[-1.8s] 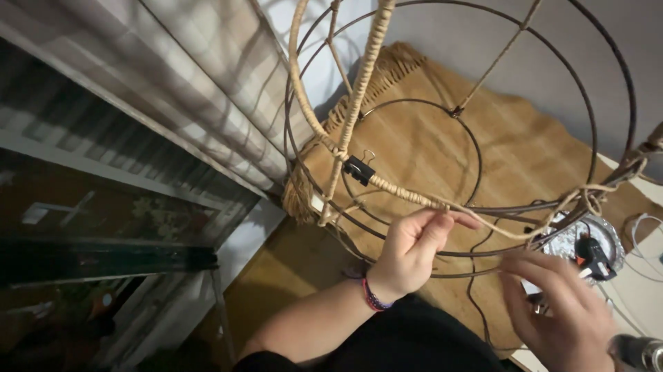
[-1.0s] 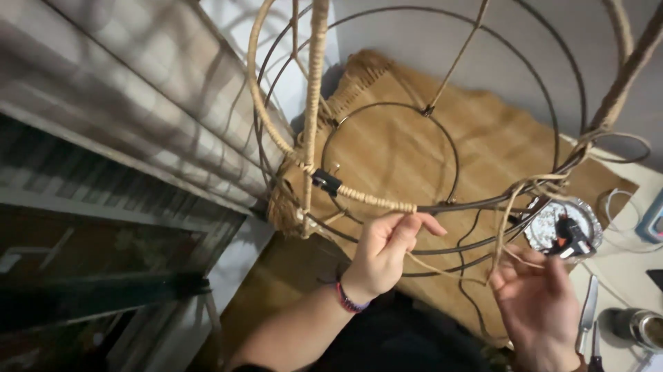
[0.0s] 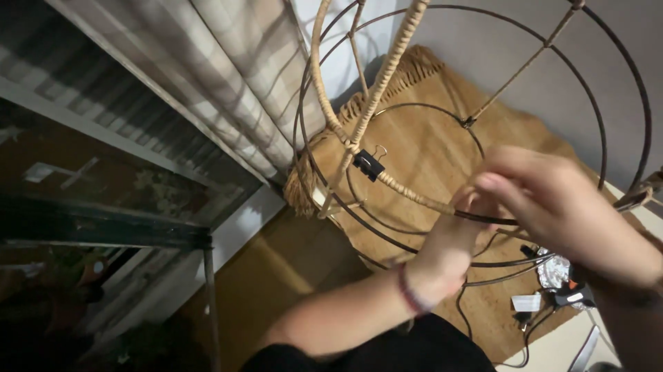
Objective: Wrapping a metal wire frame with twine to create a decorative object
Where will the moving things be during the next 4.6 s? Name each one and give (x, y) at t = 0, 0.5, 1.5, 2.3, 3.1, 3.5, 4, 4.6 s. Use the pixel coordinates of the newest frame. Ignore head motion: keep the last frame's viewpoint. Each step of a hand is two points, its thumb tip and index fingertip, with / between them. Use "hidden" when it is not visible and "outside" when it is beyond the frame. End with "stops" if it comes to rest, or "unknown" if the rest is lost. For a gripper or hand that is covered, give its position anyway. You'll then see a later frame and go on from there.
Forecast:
length of tan twine: (464, 207) (464, 266) (472, 206) (461, 221) (492, 211) (473, 267) (475, 221) (485, 250)
left hand: (497, 201)/(500, 191) (458, 233)/(480, 234) (486, 191)/(486, 178) (457, 226)/(481, 235) (448, 219)/(462, 215) (471, 231)/(485, 240) (459, 210)/(480, 229) (459, 236)/(501, 228)
right hand: (478, 186)/(470, 193) (478, 316)/(461, 303) (492, 189)/(484, 195) (466, 314)/(474, 261) (593, 281)/(547, 294) (478, 289)/(480, 258) (503, 172)/(488, 166) (491, 290)/(498, 288)

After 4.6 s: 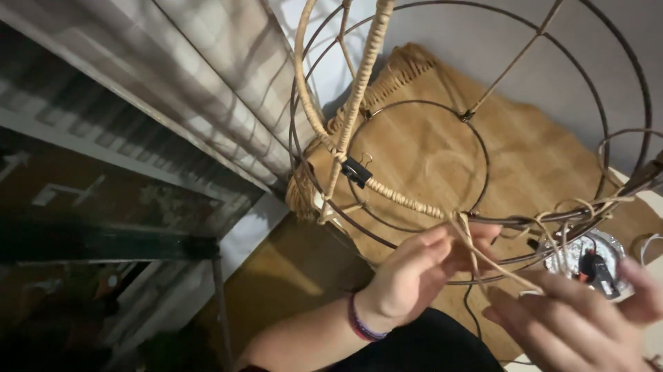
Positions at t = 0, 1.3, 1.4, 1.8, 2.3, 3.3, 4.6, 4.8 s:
black binder clip: (356, 172) (356, 172) (356, 172) (426, 176) (459, 210) (418, 199) stops
length of tan twine: (479, 256) (541, 216) (532, 219) (459, 266) (455, 276) (473, 227) (480, 260) (484, 285)
round metal wire frame: (463, 126) (463, 126) (463, 126) (463, 126) (463, 126) (498, 142) (496, 148) (496, 148)
left hand: (451, 243)/(494, 232) (461, 232)/(455, 254) (460, 232)/(454, 253) (461, 226)/(458, 249) (462, 228)/(468, 246) (433, 257)/(416, 251) (479, 346)/(491, 356) (523, 335)/(539, 303)
right hand: (488, 297)/(494, 295) (376, 204)/(401, 161) (346, 193)/(386, 164) (434, 183)/(452, 168) (466, 223)/(477, 202) (502, 231)/(510, 210) (546, 239)/(561, 249) (557, 354)/(539, 341)

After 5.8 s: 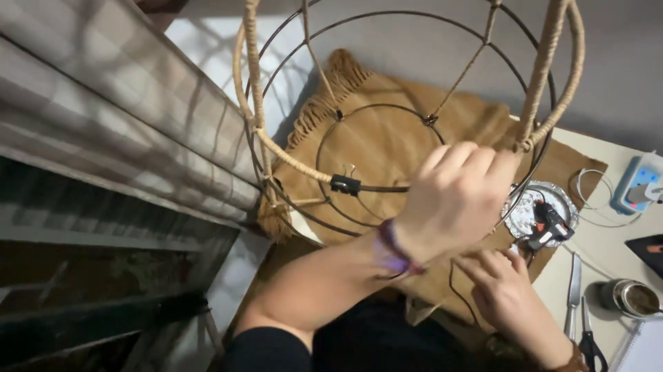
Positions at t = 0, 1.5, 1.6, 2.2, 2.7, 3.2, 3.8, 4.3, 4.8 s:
length of tan twine: (425, 305) (450, 202) (453, 198) (451, 215) (414, 324) (433, 243) (424, 236) (419, 220) (424, 249)
left hand: (516, 161)/(505, 162) (446, 189)/(420, 181) (440, 185)/(427, 187) (441, 312)/(453, 305) (438, 185)/(426, 182) (426, 266)/(462, 233) (436, 298)/(459, 308) (411, 250)/(412, 216) (399, 257)/(441, 226)
right hand: (479, 283)/(453, 260) (470, 249)/(454, 239) (476, 242)/(458, 232) (481, 284)/(437, 255) (455, 285)/(428, 286) (432, 313)/(414, 295) (440, 288)/(437, 264) (472, 276)/(429, 261) (418, 307)/(435, 307)

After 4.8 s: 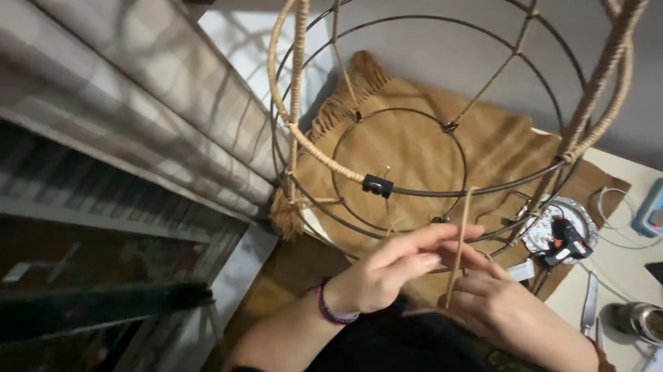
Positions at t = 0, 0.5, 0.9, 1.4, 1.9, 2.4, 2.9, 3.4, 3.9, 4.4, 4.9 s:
black binder clip: (377, 186) (377, 186) (377, 186) (377, 186) (330, 156) (334, 163) stops
length of tan twine: (458, 253) (488, 232) (417, 245) (397, 239) (347, 238) (395, 180) (400, 186) (425, 209) (388, 228) (386, 223) (392, 222)
left hand: (438, 259)/(482, 230) (444, 282)/(459, 294) (438, 263)/(470, 266) (378, 208)/(379, 165) (373, 192)/(377, 217) (413, 161)/(418, 174) (396, 200)/(405, 192) (381, 198)/(407, 200) (402, 232)/(384, 249) (410, 242)/(387, 252) (371, 228)/(371, 234)
right hand: (444, 312)/(460, 314) (462, 287)/(450, 284) (464, 309)/(464, 311) (397, 196)/(407, 156) (332, 150)/(343, 145) (396, 171)/(421, 194) (433, 181)/(420, 197) (528, 234)/(539, 246) (432, 258)/(414, 234) (454, 264)/(436, 226) (445, 299)/(434, 282)

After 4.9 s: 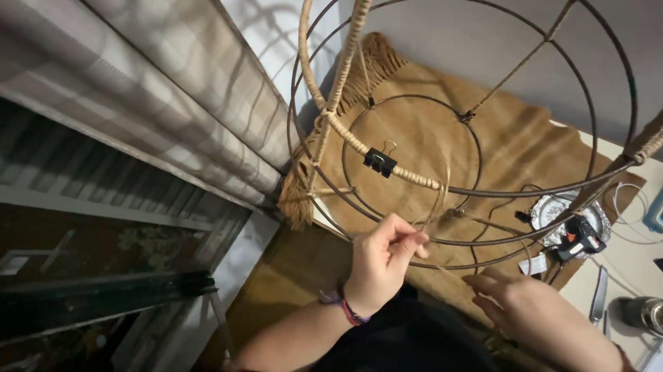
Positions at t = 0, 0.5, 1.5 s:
length of tan twine: (430, 222) (427, 213) (447, 234)
left hand: (422, 234)/(419, 239) (417, 227)/(417, 257) (440, 198)/(452, 224)
right hand: (478, 301)/(465, 283) (483, 171)/(473, 159) (495, 307)/(489, 290)

